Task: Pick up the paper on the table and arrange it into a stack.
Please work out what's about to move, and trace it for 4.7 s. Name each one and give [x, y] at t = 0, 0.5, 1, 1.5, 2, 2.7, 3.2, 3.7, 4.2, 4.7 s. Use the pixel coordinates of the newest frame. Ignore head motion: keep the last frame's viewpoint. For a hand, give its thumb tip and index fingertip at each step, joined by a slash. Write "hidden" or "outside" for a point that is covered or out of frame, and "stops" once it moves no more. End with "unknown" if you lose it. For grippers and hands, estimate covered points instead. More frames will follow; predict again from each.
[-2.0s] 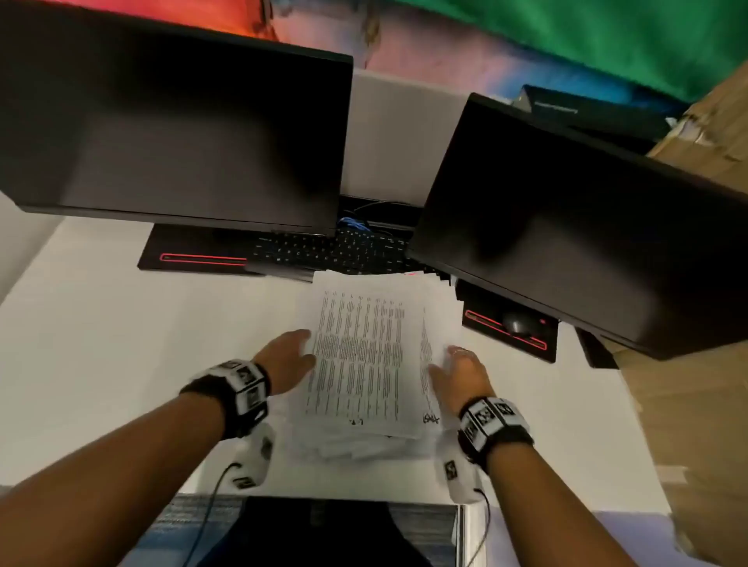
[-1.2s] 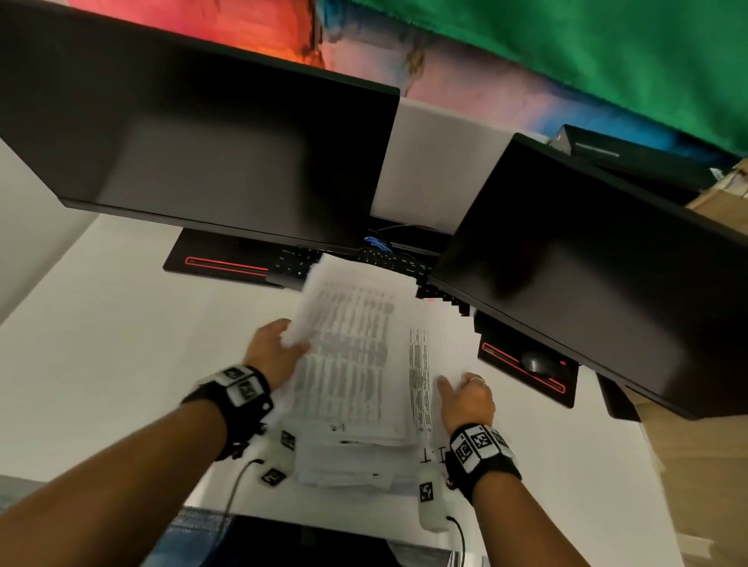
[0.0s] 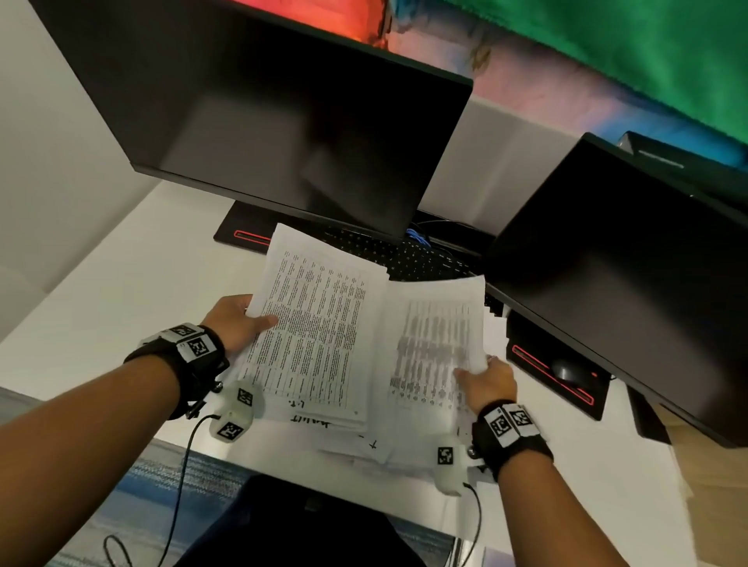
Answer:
stack of printed white paper sheets: [365, 345] [414, 332] [387, 361] [415, 322] [380, 360] [359, 342] [360, 344] [373, 351] [408, 328] [388, 357]
left hand: [278, 314]/[280, 310] [304, 331]/[305, 328] [292, 331]/[295, 329] [309, 326]/[311, 329] [322, 349]/[310, 331] [277, 323]/[278, 311] [280, 329]/[281, 319] [279, 337]/[271, 333] [306, 345]/[300, 331] [301, 346]/[299, 335]
right hand: [458, 371]/[469, 367] [553, 294]/[563, 287] [509, 374]/[514, 375] [509, 307]/[510, 296] [440, 373]/[461, 358] [450, 381]/[473, 378] [444, 389]/[484, 394] [492, 347]/[499, 344] [523, 298]/[531, 285] [498, 363]/[501, 356]

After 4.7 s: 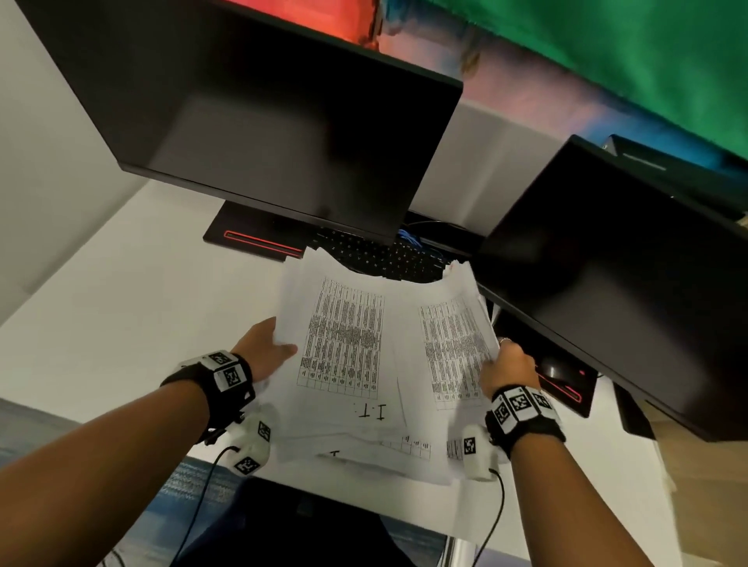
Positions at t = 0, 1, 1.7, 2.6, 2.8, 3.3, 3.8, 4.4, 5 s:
stack of printed white paper sheets: [380, 357] [377, 357] [349, 339] [338, 331] [344, 335] [416, 313] [370, 356] [393, 247] [386, 301]
left hand: [293, 347]/[290, 335] [300, 325]/[285, 331] [260, 332]/[260, 311] [249, 328]/[248, 310] [254, 334]/[253, 315] [295, 351]/[297, 325] [312, 317]/[293, 329] [309, 288]/[311, 264] [340, 312]/[330, 288]
right hand: [489, 362]/[492, 355] [444, 374]/[451, 339] [458, 376]/[491, 371] [431, 383]/[475, 381] [458, 368]/[471, 367] [550, 263]/[568, 249] [416, 370]/[438, 357] [428, 295]/[444, 285] [421, 321]/[437, 307]

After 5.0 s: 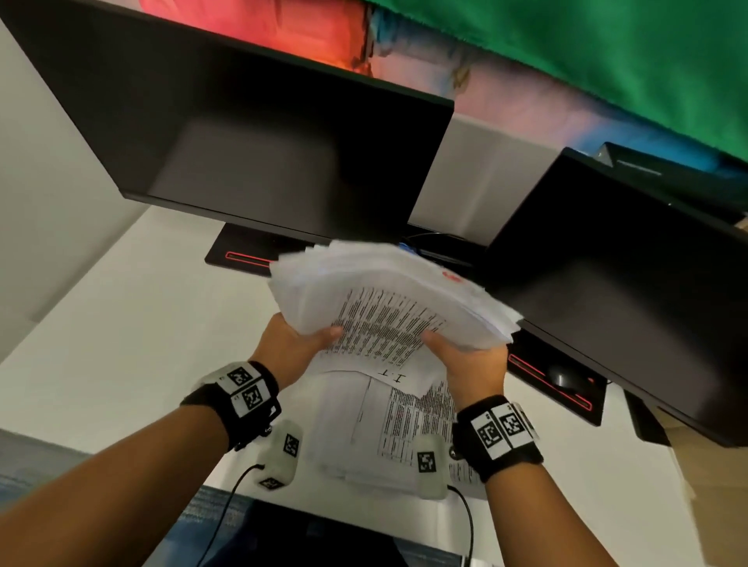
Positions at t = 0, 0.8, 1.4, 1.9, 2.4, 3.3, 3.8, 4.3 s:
stack of printed white paper sheets: [388, 318] [340, 347] [392, 360] [371, 377] [366, 377] [366, 380] [374, 387] [383, 379]
left hand: [342, 330]/[332, 306] [270, 337]/[251, 371] [292, 370]/[273, 389] [291, 334]/[274, 347] [294, 373]/[284, 371] [289, 334]/[284, 354] [290, 369]/[281, 361] [286, 367]/[275, 355]
right hand: [424, 336]/[439, 322] [426, 406]/[482, 387] [534, 297]/[551, 301] [423, 372]/[444, 356] [428, 393]/[478, 398] [417, 362]/[437, 353] [471, 402]/[500, 394] [532, 336]/[531, 341]

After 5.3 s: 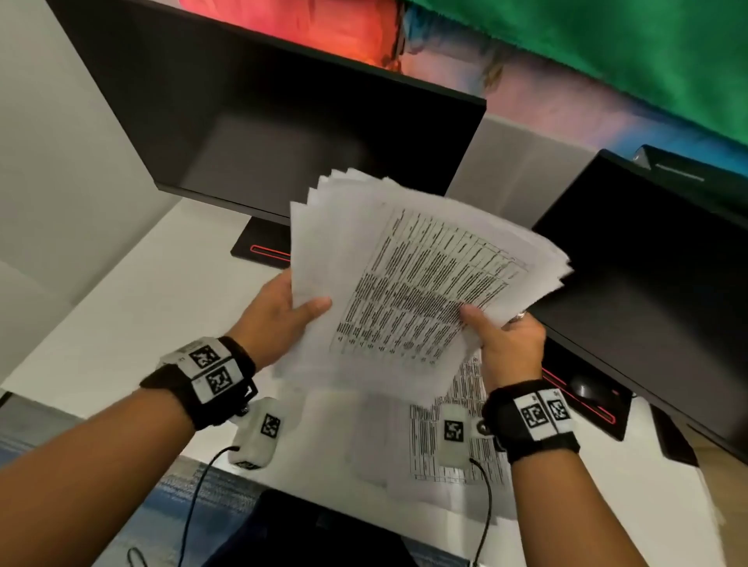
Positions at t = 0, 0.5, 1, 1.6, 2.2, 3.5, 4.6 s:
stack of printed white paper sheets: [415, 286] [395, 320] [359, 339] [362, 374] [367, 369] [398, 384] [390, 376]
left hand: [332, 301]/[330, 276] [350, 333]/[348, 305] [310, 318]/[282, 336] [294, 358]/[267, 377] [283, 353]/[254, 371] [316, 373]/[307, 360] [349, 330]/[323, 333]
right hand: [460, 310]/[473, 305] [445, 323]/[468, 304] [445, 416]/[513, 397] [437, 398]/[473, 403] [477, 362]/[484, 344] [515, 397]/[519, 396] [425, 373]/[461, 362]

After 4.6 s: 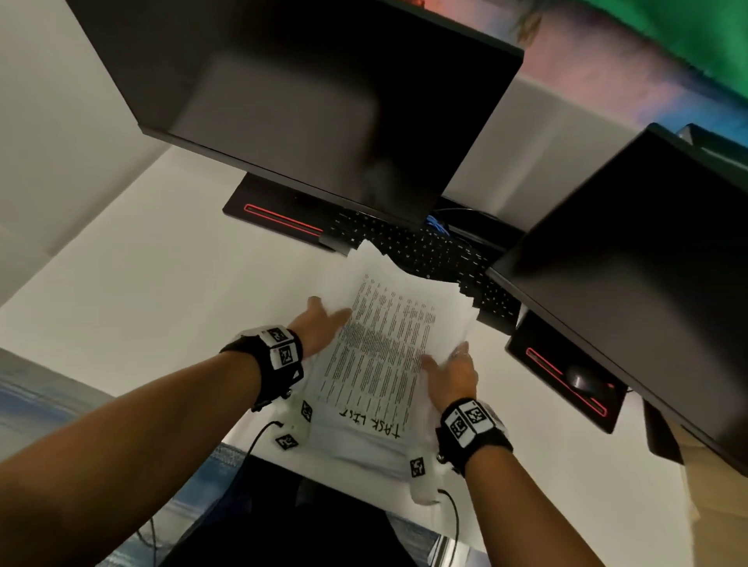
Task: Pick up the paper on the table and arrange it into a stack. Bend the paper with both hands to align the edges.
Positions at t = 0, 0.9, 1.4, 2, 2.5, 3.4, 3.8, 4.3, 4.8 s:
stack of printed white paper sheets: [383, 353] [421, 256] [406, 291] [407, 314] [405, 317] [409, 292] [403, 314] [414, 283] [416, 286]
left hand: [344, 304]/[316, 304] [330, 248]/[337, 229] [344, 257]/[342, 234] [364, 239]/[366, 230] [352, 223]/[358, 227] [350, 267]/[343, 231] [360, 271]/[333, 235] [375, 227]/[362, 203] [369, 270]/[357, 248]
right hand: [420, 353]/[458, 344] [473, 306]/[497, 289] [461, 309]/[478, 286] [452, 324]/[474, 298] [448, 335]/[466, 306] [470, 312]/[495, 292] [466, 319]/[507, 289] [477, 271]/[482, 285] [461, 311]/[477, 304]

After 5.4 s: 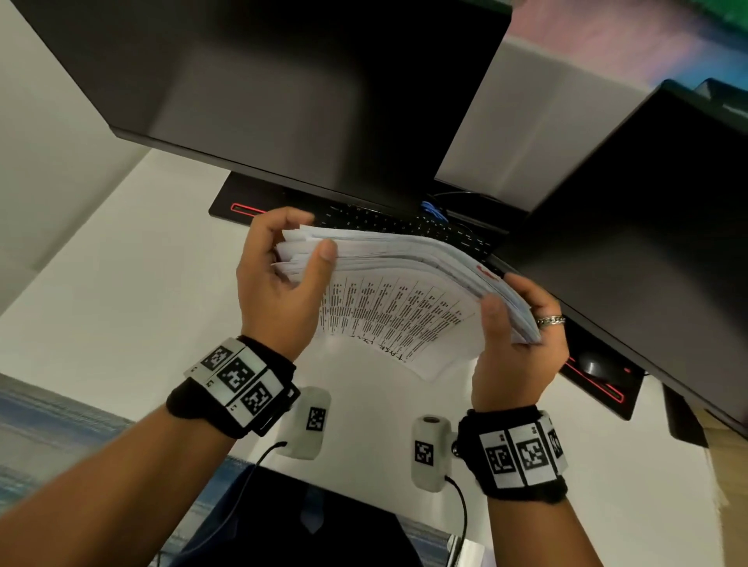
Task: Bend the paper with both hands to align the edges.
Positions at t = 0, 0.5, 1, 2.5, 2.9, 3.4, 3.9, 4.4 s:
stack of printed white paper sheets: [400, 295] [400, 294] [396, 293] [402, 283] [401, 308] [392, 349] [389, 350] [390, 355]
left hand: [325, 241]/[310, 220] [326, 218]/[327, 216] [316, 220]/[315, 196] [320, 269]/[324, 244] [334, 305]/[323, 282] [337, 317]/[315, 310] [330, 330]/[301, 299] [328, 321]/[311, 301]
right hand: [495, 294]/[511, 279] [501, 285]/[514, 272] [491, 284]/[504, 274] [475, 288]/[486, 263] [446, 341]/[470, 326] [458, 350]/[477, 335] [452, 364]/[454, 350] [464, 369]/[464, 367]

